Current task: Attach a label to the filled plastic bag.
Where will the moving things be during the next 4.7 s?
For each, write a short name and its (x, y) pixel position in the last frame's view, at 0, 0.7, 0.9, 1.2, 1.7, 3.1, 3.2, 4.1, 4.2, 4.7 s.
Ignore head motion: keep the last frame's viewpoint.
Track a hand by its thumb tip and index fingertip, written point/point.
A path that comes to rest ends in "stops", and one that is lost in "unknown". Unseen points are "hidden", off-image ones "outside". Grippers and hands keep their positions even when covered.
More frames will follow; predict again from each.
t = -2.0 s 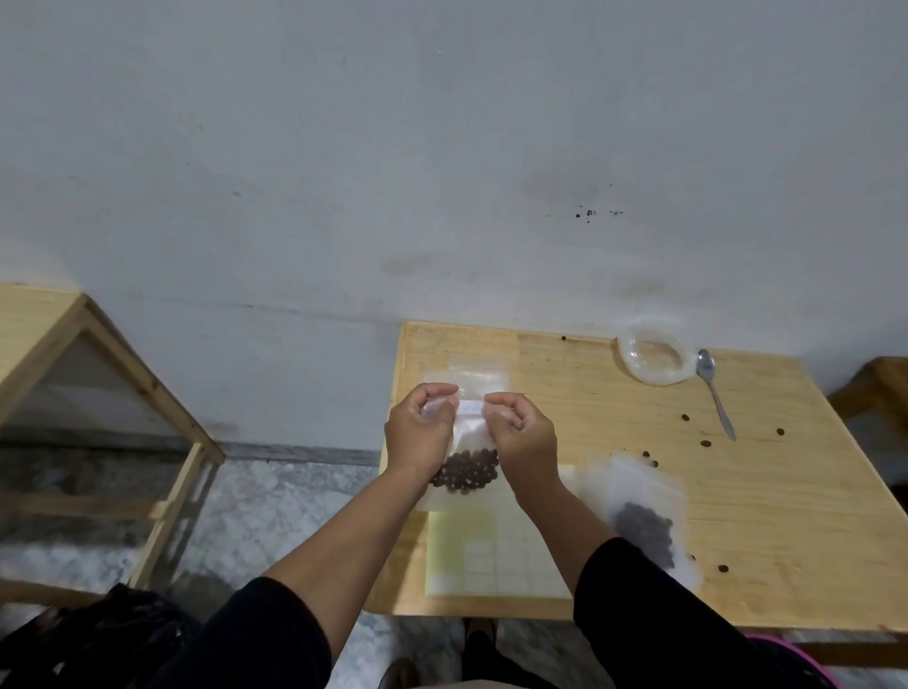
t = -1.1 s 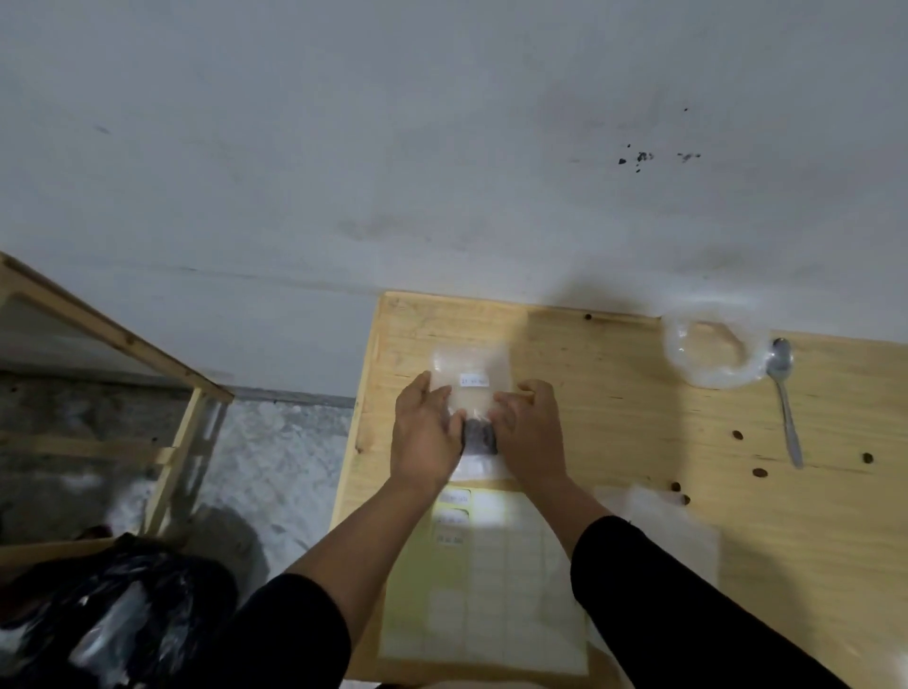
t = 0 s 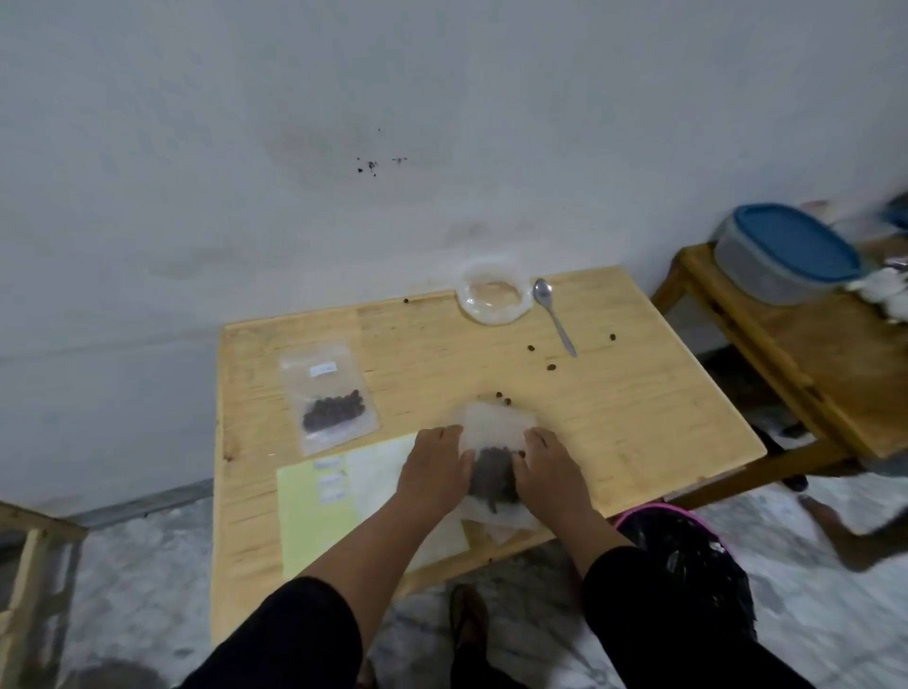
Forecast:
clear bag of coffee beans: (494, 466) (468, 454) (417, 474) (324, 526) (264, 573) (282, 497) (281, 498) (296, 505) (297, 505) (314, 471)
small white label: (333, 494) (333, 494) (333, 494) (333, 494) (333, 494) (271, 447) (270, 447) (279, 449) (281, 449) (311, 424)
left hand: (471, 444)/(460, 419) (446, 428)/(441, 403) (395, 436)/(395, 415) (284, 491)/(284, 470) (219, 543)/(227, 517) (240, 460)/(247, 430) (238, 459)/(246, 426) (274, 456)/(269, 436) (275, 456)/(271, 440) (280, 417)/(289, 407)
right hand: (518, 450)/(524, 437) (491, 427)/(495, 406) (436, 434)/(438, 419) (351, 472)/(344, 464) (344, 494)/(348, 486) (286, 439)/(281, 433) (287, 438)/(279, 433) (279, 457)/(275, 449) (282, 455)/(276, 448) (321, 412)/(309, 410)

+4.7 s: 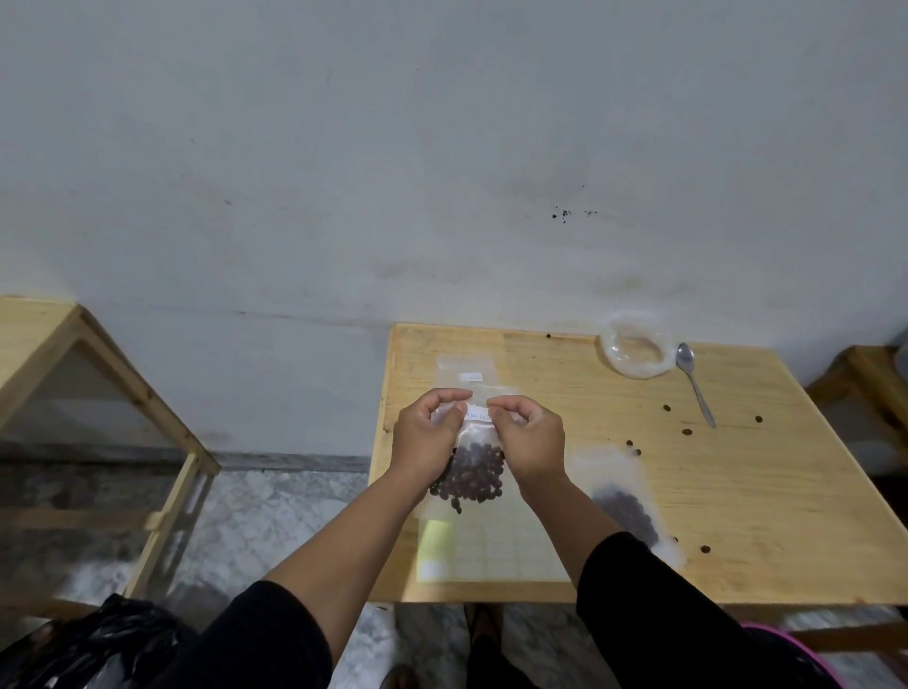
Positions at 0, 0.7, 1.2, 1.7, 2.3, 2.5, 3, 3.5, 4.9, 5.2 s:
clear bag of coffee beans: (470, 457) (479, 399) (479, 402) (478, 395) stops
clear bag of coffee beans: (624, 509) (624, 509) (624, 509) (624, 509) (624, 509) (624, 509) (635, 511) (569, 479) (414, 474) (436, 464)
small white label: (478, 416) (476, 371) stops
small white label: (465, 474) (465, 474) (465, 474) (465, 474) (465, 474) (465, 474) (465, 474) hidden (440, 430) (442, 416)
left hand: (462, 402)/(473, 395) (471, 363)/(475, 346) (471, 369)/(461, 354) (460, 374)/(453, 354) (587, 487)/(577, 457) (602, 499)/(589, 474) (594, 487)/(596, 470) (535, 451)/(549, 434) (420, 451)/(416, 422) (440, 434)/(438, 400)
right hand: (493, 407)/(486, 402) (484, 368)/(485, 358) (483, 373)/(486, 360) (501, 387)/(506, 373) (627, 493)/(643, 471) (637, 515)/(647, 500) (635, 506)/(645, 485) (582, 468)/(586, 448) (457, 427)/(456, 432) (460, 411)/(458, 415)

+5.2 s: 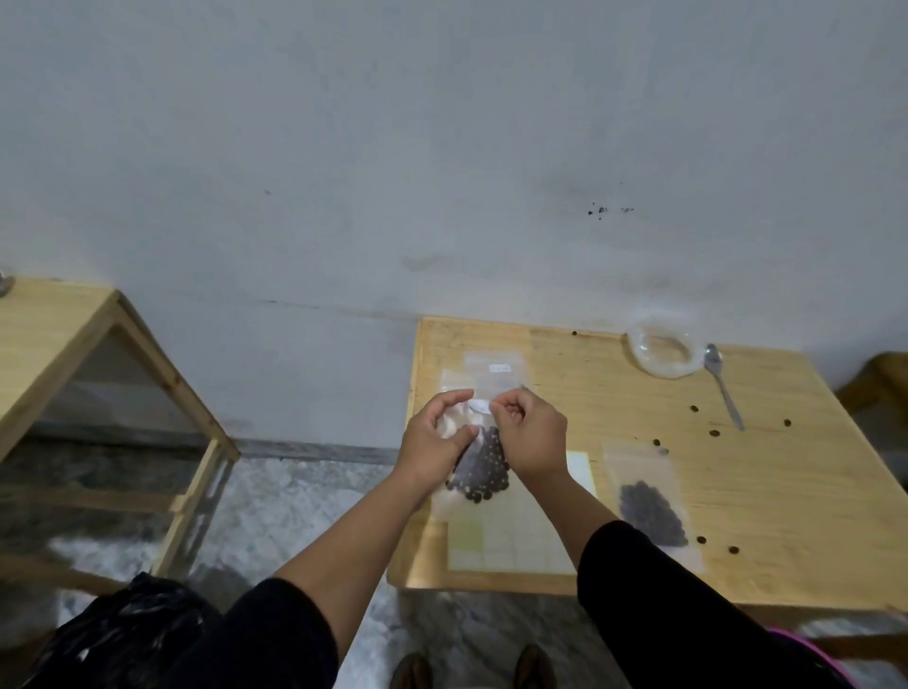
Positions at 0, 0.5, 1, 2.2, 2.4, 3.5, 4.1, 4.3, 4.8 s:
clear bag of coffee beans: (477, 455) (483, 450) (486, 458) (502, 407) (503, 406) (503, 392) stops
clear bag of coffee beans: (650, 507) (650, 507) (650, 507) (650, 507) (650, 507) (650, 507) (650, 507) (678, 491) (666, 479)
small white label: (480, 408) (487, 407) (486, 411) (502, 367) stops
left hand: (477, 426)/(475, 393) (482, 407)/(481, 394) (485, 416)/(485, 399) (488, 375)/(490, 352) (492, 376)/(482, 358) (534, 410)/(531, 398) (620, 490)/(622, 489) (627, 476)/(617, 456) (614, 446)/(616, 434)
right hand: (496, 404)/(493, 407) (495, 407)/(499, 399) (493, 414)/(495, 405) (521, 383)/(520, 367) (522, 380)/(519, 370) (565, 456)/(575, 423) (672, 490)/(677, 476) (662, 492)/(670, 479) (635, 454)/(631, 442)

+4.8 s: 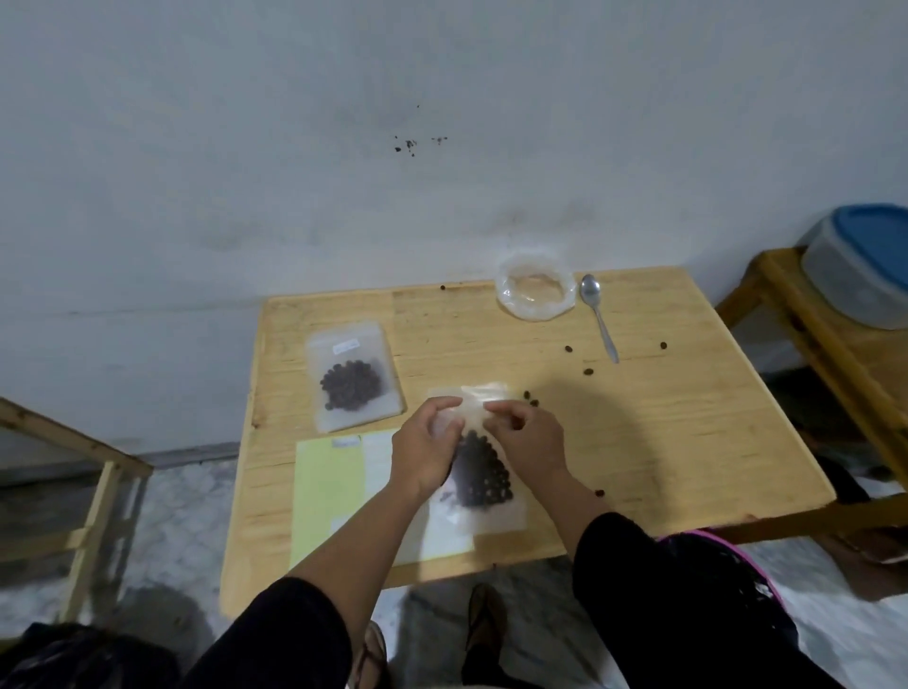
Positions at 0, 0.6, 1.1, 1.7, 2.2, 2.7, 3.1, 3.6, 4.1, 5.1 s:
clear bag of coffee beans: (478, 460) (302, 534) (291, 532) (287, 507) (290, 469) (292, 458) (305, 461) (335, 424) (354, 356) (355, 371)
small white label: (346, 442) (346, 442) (339, 444) (309, 428) (270, 421) (279, 408) (289, 410) (333, 378) (344, 314) (343, 339)
left hand: (460, 417)/(463, 403) (273, 490)/(274, 469) (262, 488)/(266, 464) (262, 463)/(266, 436) (269, 430)/(259, 389) (275, 404)/(269, 373) (292, 413)/(290, 394) (311, 371)/(316, 356) (332, 329)/(325, 308) (338, 351)/(333, 325)
right hand: (487, 420)/(484, 407) (365, 455)/(368, 438) (355, 442)/(358, 438) (331, 422)/(330, 420) (299, 410)/(295, 410) (291, 413)/(285, 409) (308, 405)/(305, 398) (352, 370)/(343, 365) (361, 330)/(361, 316) (371, 384)/(388, 372)

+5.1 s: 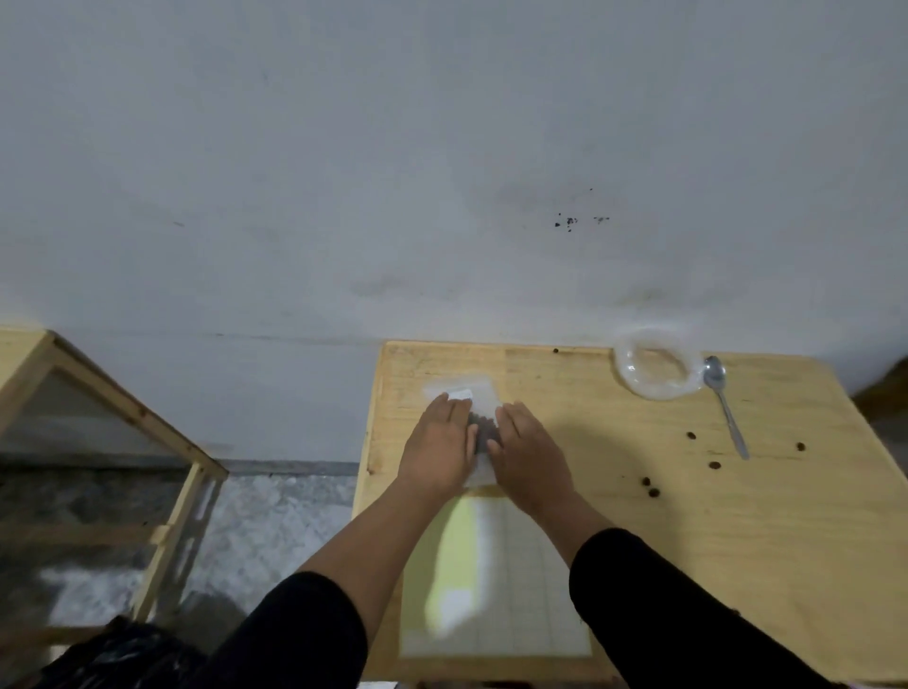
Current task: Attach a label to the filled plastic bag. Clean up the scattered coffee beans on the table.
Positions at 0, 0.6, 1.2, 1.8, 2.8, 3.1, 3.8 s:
dark coffee bean: (654, 493) (654, 493) (654, 493) (654, 493) (654, 488) (652, 493) (703, 494)
left hand: (471, 415)/(464, 385) (620, 558)/(612, 513) (655, 583)/(627, 545) (656, 584)/(630, 544) (619, 475)/(600, 440) stops
right hand: (493, 450)/(503, 436) (705, 608)/(706, 580) (723, 603)/(712, 592) (692, 602)/(688, 591) (654, 487)/(650, 480) (652, 493)/(653, 492) (674, 475)/(681, 482)

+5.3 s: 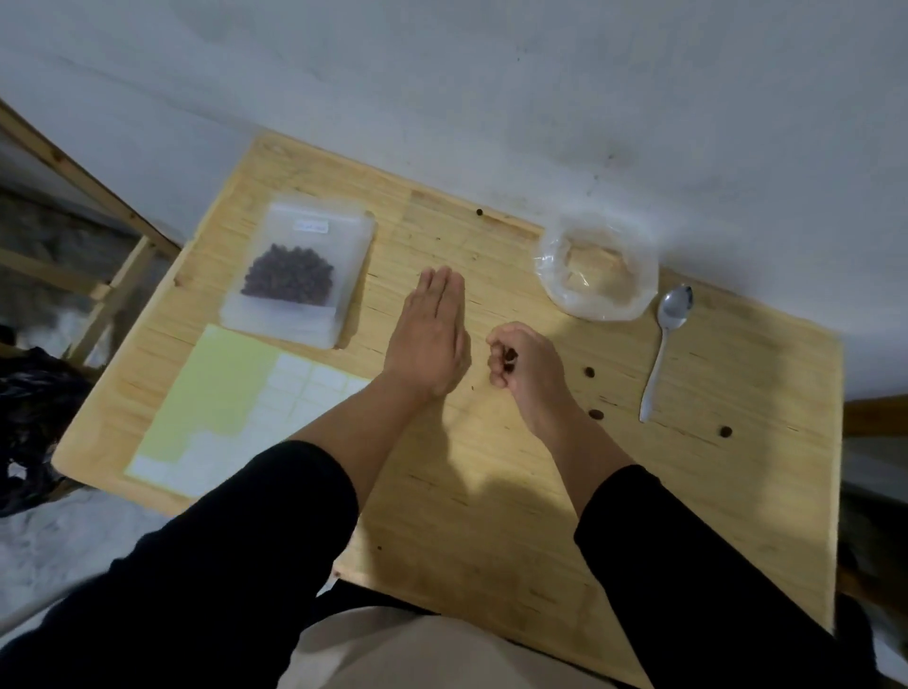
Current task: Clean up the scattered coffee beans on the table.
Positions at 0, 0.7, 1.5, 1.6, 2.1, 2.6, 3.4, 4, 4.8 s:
dark coffee bean: (480, 212) (480, 210) (499, 283) hidden hidden hidden hidden hidden hidden
dark coffee bean: (589, 372) (589, 372) (589, 372) (589, 372) (589, 372) (589, 372) (589, 372) (586, 379) (713, 527)
left hand: (458, 321)/(450, 270) (444, 255)/(433, 213) (448, 261)/(439, 218) (452, 270)/(445, 227) (561, 380)/(556, 332) (561, 381)/(557, 332) (567, 384)/(559, 333) (563, 382)/(559, 333) (670, 503)/(674, 462)
right hand: (497, 344)/(487, 344) (477, 206)/(485, 202) (481, 271)/(475, 272) (493, 300)/(486, 300) (605, 402)/(598, 389) (595, 417)/(593, 413) (614, 370)/(603, 378) (588, 377)/(585, 376) (720, 504)/(715, 486)

